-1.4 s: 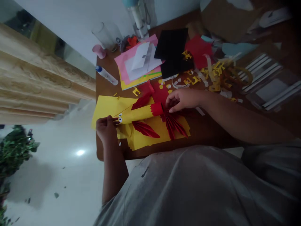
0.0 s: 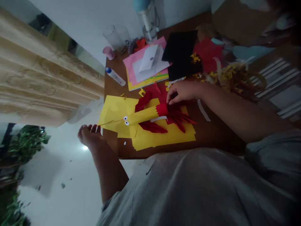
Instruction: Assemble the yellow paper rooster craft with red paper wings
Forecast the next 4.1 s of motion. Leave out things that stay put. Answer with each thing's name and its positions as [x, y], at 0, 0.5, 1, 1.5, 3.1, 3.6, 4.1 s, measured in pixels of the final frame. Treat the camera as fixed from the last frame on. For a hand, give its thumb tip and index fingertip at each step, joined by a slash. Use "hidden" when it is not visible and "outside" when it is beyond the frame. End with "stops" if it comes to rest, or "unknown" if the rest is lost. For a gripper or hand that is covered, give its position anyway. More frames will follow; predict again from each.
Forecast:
left hand: [90, 123]/[88, 127] [93, 129]/[89, 128] [98, 126]/[94, 128] [161, 119]/[158, 107] unknown
right hand: [170, 107]/[169, 105] [168, 104]/[169, 102] [174, 104]/[170, 103] [173, 112]/[170, 110] unknown

